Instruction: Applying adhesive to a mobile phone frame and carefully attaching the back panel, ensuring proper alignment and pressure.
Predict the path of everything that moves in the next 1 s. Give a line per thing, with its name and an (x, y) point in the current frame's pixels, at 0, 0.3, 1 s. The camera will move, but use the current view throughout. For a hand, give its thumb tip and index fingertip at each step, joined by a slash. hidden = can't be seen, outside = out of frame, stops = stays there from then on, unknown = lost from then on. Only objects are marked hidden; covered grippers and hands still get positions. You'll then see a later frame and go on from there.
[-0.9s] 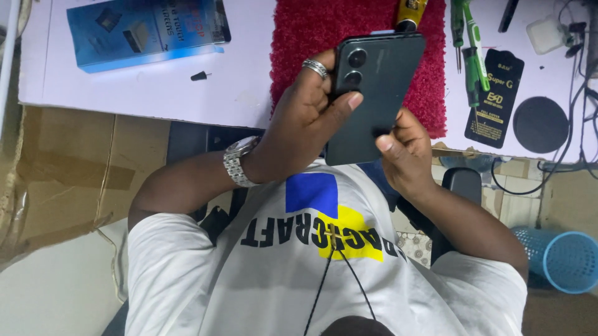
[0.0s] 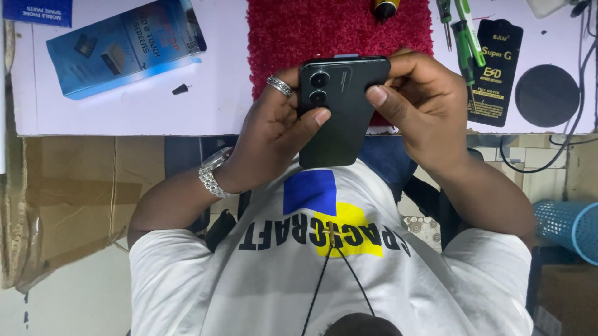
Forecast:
dark green smartphone: (340, 110) (341, 106) (359, 100)
left hand: (325, 116)/(324, 76) (327, 119)/(327, 83) (344, 126)/(346, 90)
right hand: (372, 90)/(371, 77) (371, 89)/(371, 74) (337, 124)/(366, 69)

